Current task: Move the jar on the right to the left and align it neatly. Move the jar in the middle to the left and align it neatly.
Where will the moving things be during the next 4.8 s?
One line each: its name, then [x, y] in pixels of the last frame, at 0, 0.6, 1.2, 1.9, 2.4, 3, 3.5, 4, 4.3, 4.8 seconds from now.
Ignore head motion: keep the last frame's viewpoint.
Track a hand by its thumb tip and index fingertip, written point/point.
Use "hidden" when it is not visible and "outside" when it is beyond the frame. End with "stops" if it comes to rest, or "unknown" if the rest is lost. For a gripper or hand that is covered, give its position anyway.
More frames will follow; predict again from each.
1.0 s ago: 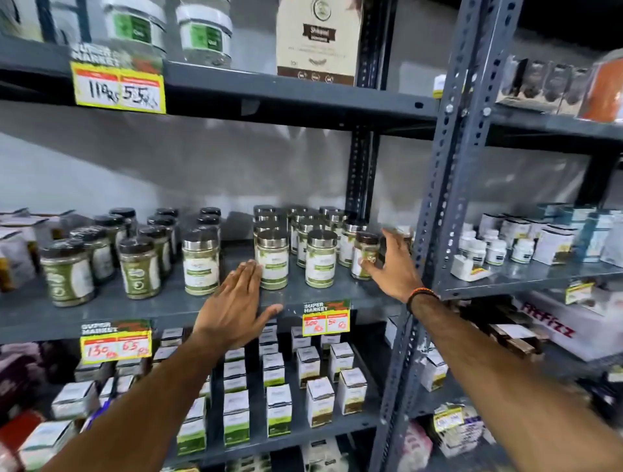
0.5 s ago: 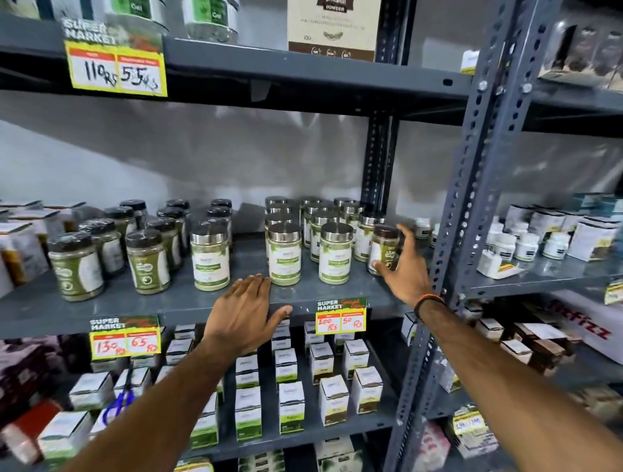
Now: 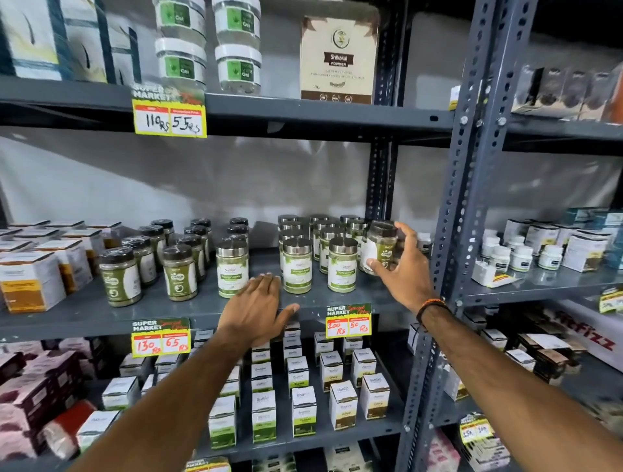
small green jar with black lid: [380, 248] [224, 266] [197, 282] [201, 280] stops
white-labelled jar with silver lid: [233, 268] [233, 268] [233, 268] [233, 268] [233, 268] [239, 265] [292, 235] [384, 254] [384, 271] [382, 268]
left hand: [297, 302]/[274, 275] [150, 287]/[123, 250] [112, 320]/[96, 303] [112, 321]/[98, 297] [112, 321]/[99, 297] [110, 322]/[97, 296] [165, 269]/[142, 232] [290, 293]/[265, 263] [290, 305]/[271, 287] [288, 304]/[273, 284]
right hand: [369, 265]/[396, 224] [212, 285]/[238, 235] [182, 300]/[212, 249] [186, 305]/[213, 272] [225, 279]/[241, 268] [231, 287]/[254, 253] [284, 260]/[312, 224] [380, 278]/[398, 246] [381, 291]/[399, 260] [369, 295]/[384, 279]

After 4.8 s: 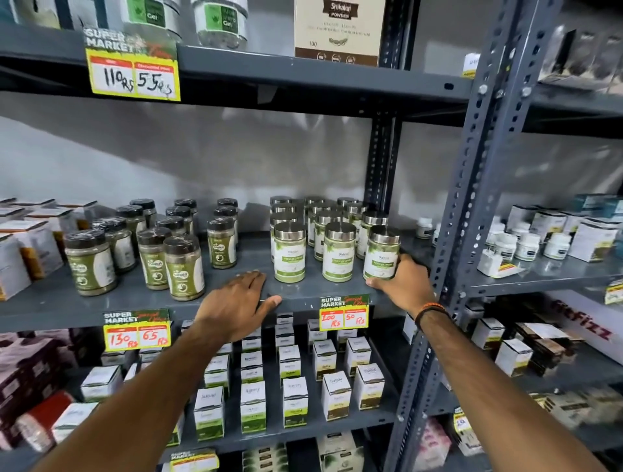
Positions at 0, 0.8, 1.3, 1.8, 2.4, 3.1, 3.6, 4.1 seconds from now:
small green jar with black lid: [184, 268] [184, 268] [184, 268] [184, 268] [185, 265] [221, 258] stops
left hand: [278, 295]/[262, 272] [278, 295]/[261, 273] [281, 298]/[263, 272] [181, 229]/[161, 187] [55, 292]/[36, 260] [73, 307]/[60, 287] stops
right hand: [367, 285]/[383, 268] [369, 275]/[385, 264] [372, 278]/[390, 268] [263, 246]/[285, 215] [157, 289]/[197, 258] [201, 286]/[223, 266] [202, 285]/[220, 272] [200, 285]/[219, 274]

